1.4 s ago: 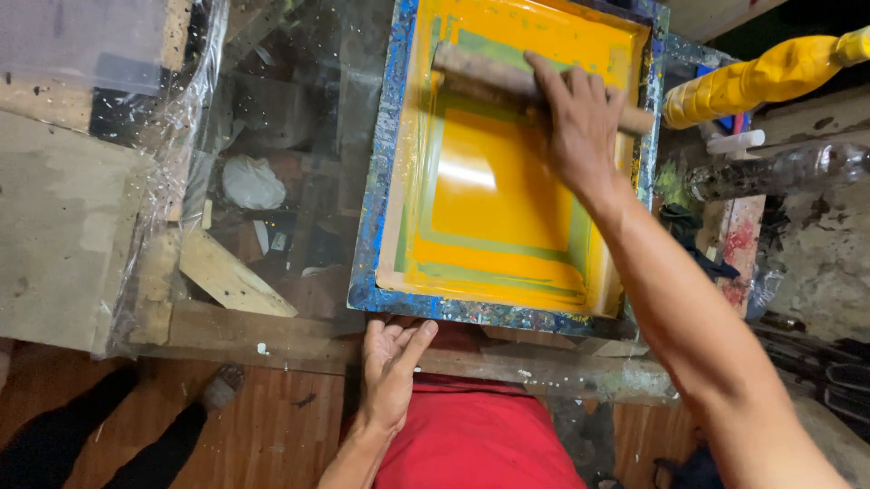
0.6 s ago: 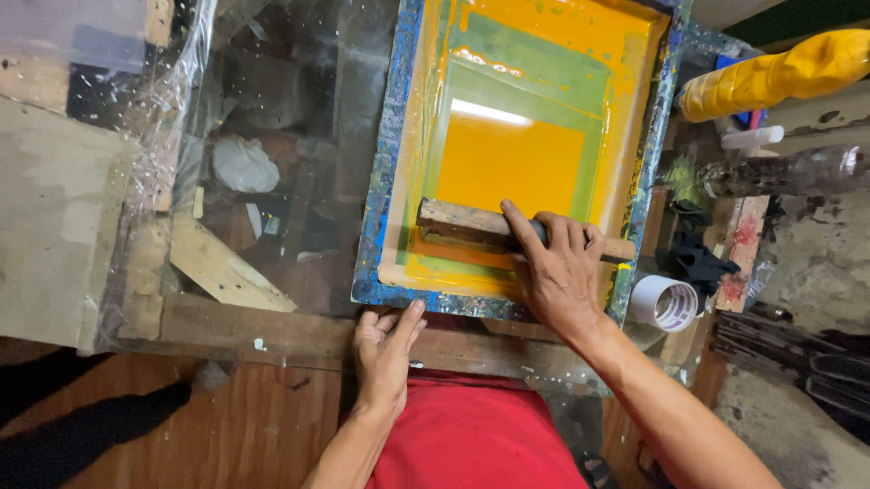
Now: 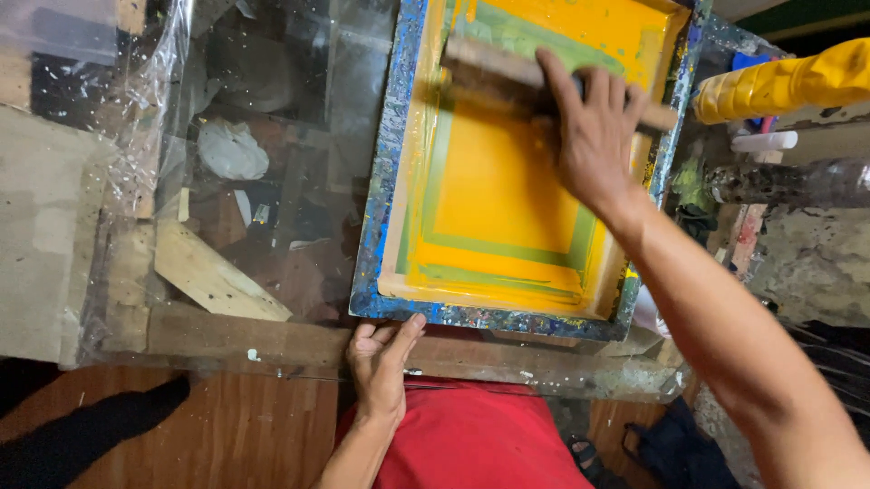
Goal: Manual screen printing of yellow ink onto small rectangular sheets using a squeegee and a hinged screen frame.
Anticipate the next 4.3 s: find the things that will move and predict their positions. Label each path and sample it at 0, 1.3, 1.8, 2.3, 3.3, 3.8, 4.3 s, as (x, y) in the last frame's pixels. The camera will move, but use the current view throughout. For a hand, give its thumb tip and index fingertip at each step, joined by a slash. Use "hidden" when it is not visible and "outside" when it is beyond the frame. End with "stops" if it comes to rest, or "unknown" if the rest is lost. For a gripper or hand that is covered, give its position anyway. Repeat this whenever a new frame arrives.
wooden squeegee: (557, 86) hidden hidden hidden (577, 322) (585, 70) (564, 167)
blue hinged screen frame with yellow ink: (525, 156) hidden (656, 64) (707, 141) (557, 168) (543, 160) (543, 163)
clear sheet with yellow print: hidden (551, 232) (564, 234) (421, 217) outside hidden hidden
left hand: (417, 322)/(402, 305) (454, 297)/(414, 256) (456, 279)/(450, 280) (290, 279)/(277, 282) (447, 379)/(395, 370) (442, 357)/(408, 340) (440, 345)/(418, 321)

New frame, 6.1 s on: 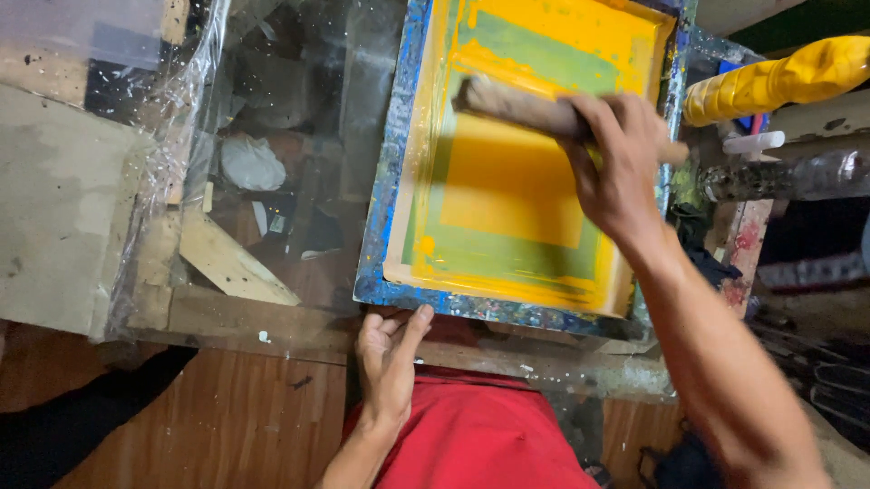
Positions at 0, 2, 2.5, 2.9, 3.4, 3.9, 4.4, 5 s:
wooden squeegee: (568, 121) hidden (754, 248) (617, 182) (573, 93) (550, 273) (549, 189) (546, 200)
blue hinged screen frame with yellow ink: (525, 152) hidden (658, 163) (547, 147) (534, 143) (531, 158) stops
clear sheet with yellow print: hidden (444, 198) (286, 195) (286, 195) hidden hidden hidden hidden
left hand: (424, 311)/(413, 304) (321, 252)/(303, 248) (329, 321)/(285, 277) (450, 351)/(412, 352) (443, 339)/(414, 337) (448, 337)/(414, 335) (447, 335)/(409, 333) (424, 307)/(420, 312)

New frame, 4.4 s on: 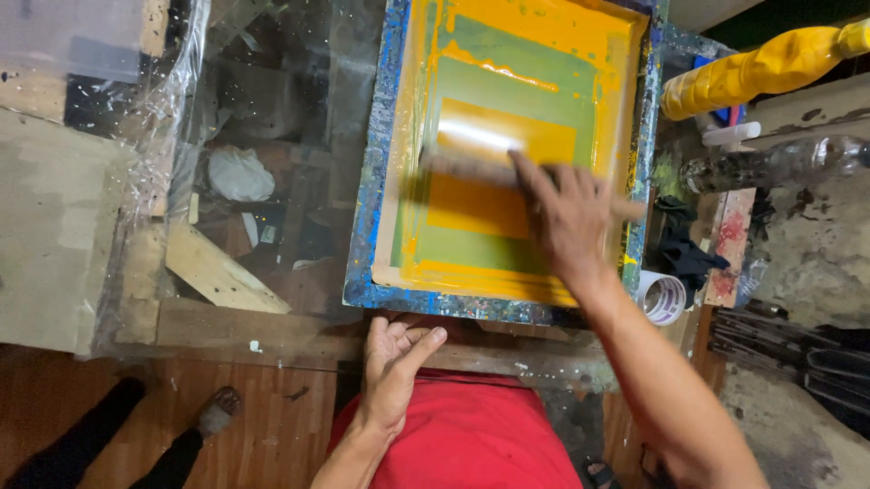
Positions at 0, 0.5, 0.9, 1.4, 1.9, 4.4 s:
wooden squeegee: (533, 183) (530, 194) (510, 235) (521, 161) (540, 62) outside
blue hinged screen frame with yellow ink: (507, 152) (508, 152) (511, 146) (507, 150) (506, 136) (764, 206)
left hand: (439, 333)/(400, 333) (415, 306)/(411, 313) (414, 302)/(405, 313) (413, 301)/(412, 307) (416, 307)/(411, 319) (107, 326)/(73, 317)
right hand: (538, 203)/(518, 150) (532, 214)/(513, 162) (510, 260)/(490, 209) (512, 193)/(503, 130) (527, 104)/(528, 33) (866, 194)/outside

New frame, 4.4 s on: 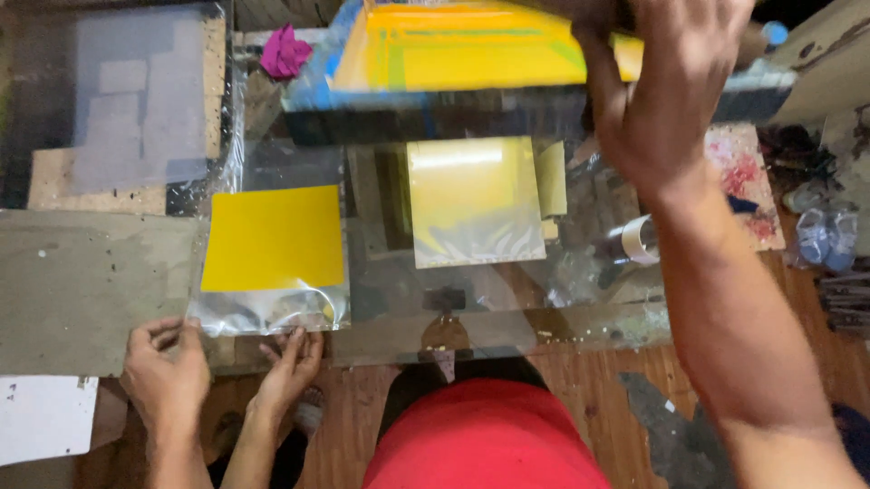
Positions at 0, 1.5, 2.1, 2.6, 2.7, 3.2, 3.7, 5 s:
wooden squeegee: (639, 16) (500, 223) (468, 77) (472, 137) (480, 182) (488, 208) (460, 84) (463, 97)
blue hinged screen frame with yellow ink: (523, 65) (462, 142) (455, 137) (455, 137) (457, 139) (456, 143) (457, 144) (465, 148)
left hand: (194, 323)/(173, 319) (425, 293)/(401, 303) (422, 290)/(404, 292) (419, 289)/(402, 286) (419, 288)/(402, 285) (422, 289)/(402, 296) (408, 284)/(404, 291) (413, 286)/(404, 283)
right hand: (584, 36)/outside (502, 240)/(475, 202) (475, 95)/(450, 61) (473, 153)/(451, 127) (485, 192)/(456, 165) (502, 219)/(467, 189) (462, 104)/(439, 72) (463, 129)/(440, 81)

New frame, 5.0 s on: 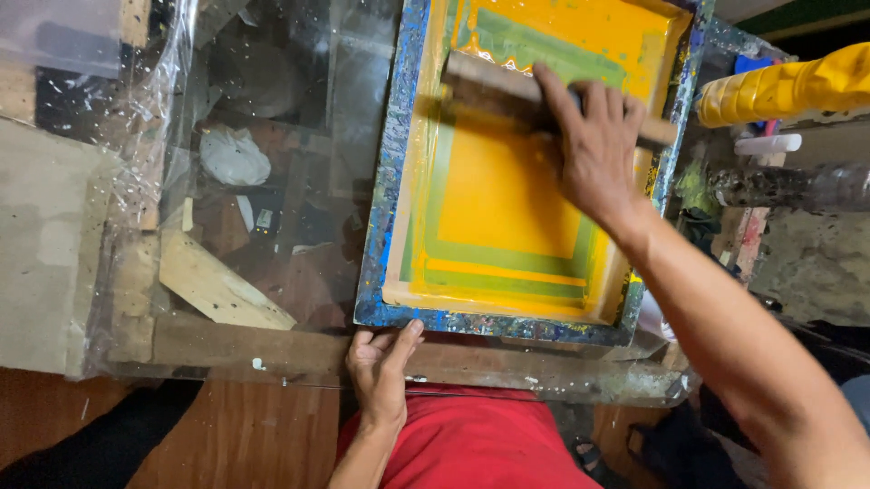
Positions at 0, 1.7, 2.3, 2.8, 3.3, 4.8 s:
wooden squeegee: (560, 103) hidden outside outside (665, 301) (562, 321)
blue hinged screen frame with yellow ink: (527, 163) hidden (824, 123) (770, 252) (586, 177) (544, 165)
clear sheet with yellow print: hidden (572, 243) (543, 275) (264, 246) outside hidden
left hand: (416, 325)/(401, 310) (450, 291)/(446, 282) (412, 293)/(402, 283) (153, 348)/(133, 334) (463, 405)/(439, 363) (447, 365)/(422, 336)

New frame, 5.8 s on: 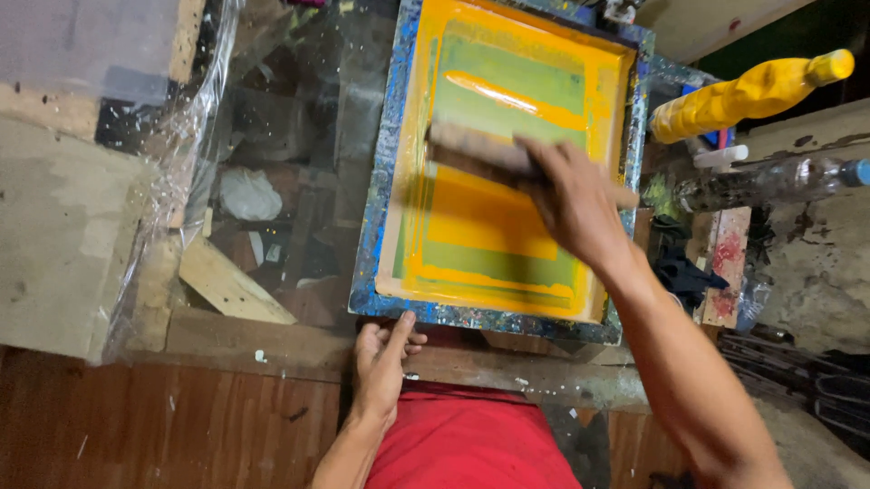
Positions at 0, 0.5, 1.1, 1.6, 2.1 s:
wooden squeegee: (530, 166) (512, 254) (525, 133) (548, 167) (715, 212)
blue hinged screen frame with yellow ink: (503, 166) (504, 171) (502, 165) (511, 158) (615, 115)
left hand: (407, 315)/(400, 330) (408, 316)/(396, 331) (408, 317)/(399, 323) (420, 334)/(395, 342) (438, 308)/(403, 267)
right hand: (530, 185)/(520, 140) (505, 280)/(495, 229) (513, 165)/(511, 106) (551, 179)/(551, 147) (769, 231)/(807, 196)

